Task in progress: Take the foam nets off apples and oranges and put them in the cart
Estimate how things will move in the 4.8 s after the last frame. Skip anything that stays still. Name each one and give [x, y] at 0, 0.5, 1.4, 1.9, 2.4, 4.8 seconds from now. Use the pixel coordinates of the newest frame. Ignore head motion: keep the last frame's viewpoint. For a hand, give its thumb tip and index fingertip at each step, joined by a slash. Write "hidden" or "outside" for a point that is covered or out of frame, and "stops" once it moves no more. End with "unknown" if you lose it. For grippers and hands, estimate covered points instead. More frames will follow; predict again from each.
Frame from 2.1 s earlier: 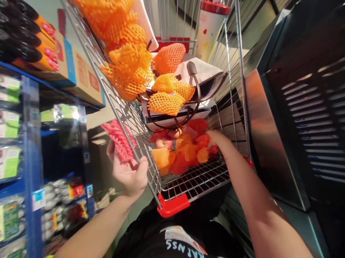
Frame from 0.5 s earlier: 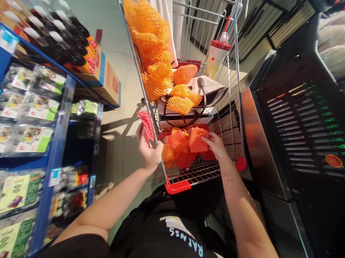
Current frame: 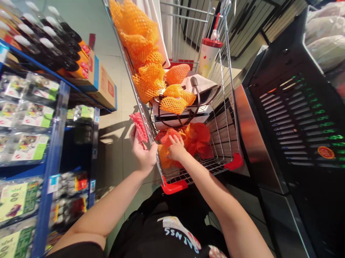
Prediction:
bunch of red foam nets: [171, 138] [209, 136] [213, 157] [218, 158] [227, 160] hidden
left hand: [156, 143]/[143, 124] [155, 142]/[141, 122] [157, 143]/[145, 124] [156, 142]/[145, 124] [151, 140]/[137, 125] [207, 148]/[205, 143]
right hand: [166, 158]/[166, 152] [201, 135]/[205, 128] [211, 160]/[209, 158] unknown

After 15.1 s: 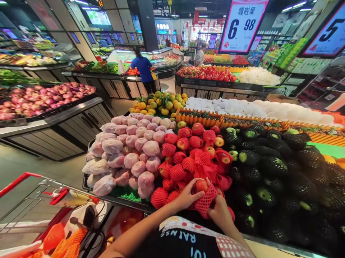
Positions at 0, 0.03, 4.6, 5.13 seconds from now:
red apple: [202, 187] [202, 188] [191, 122] [189, 124]
left hand: [206, 194]/[204, 182] [206, 195]/[205, 183] [193, 129]/[191, 125] [187, 126]/[185, 123]

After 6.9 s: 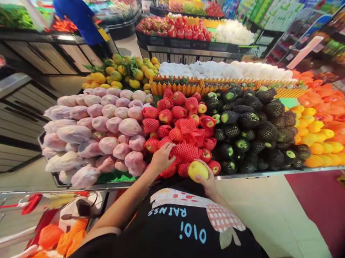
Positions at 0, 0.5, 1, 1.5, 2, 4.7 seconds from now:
yellow-green apple: [198, 171] [202, 173] [237, 140] [213, 150] [210, 169] [180, 176]
red foam net: hidden [188, 168] [181, 156] [217, 183] [205, 186] [179, 178]
left hand: [173, 155]/[176, 146] [187, 152]/[189, 153] [183, 156]/[176, 150] [224, 179]/[227, 178] [210, 177]/[209, 175] [174, 168]/[182, 164]
right hand: [194, 175]/[196, 162] [194, 181]/[198, 163] [248, 136]/[233, 133] [218, 141]/[206, 147] [211, 160]/[204, 168] unknown

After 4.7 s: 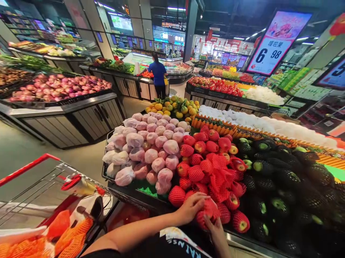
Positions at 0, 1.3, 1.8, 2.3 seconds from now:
yellow-green apple: [208, 213] [230, 194] [214, 154] hidden
red foam net: [207, 214] [230, 197] [212, 155] hidden
left hand: [205, 200]/[210, 199] [225, 199]/[218, 195] [215, 162]/[212, 148] unknown

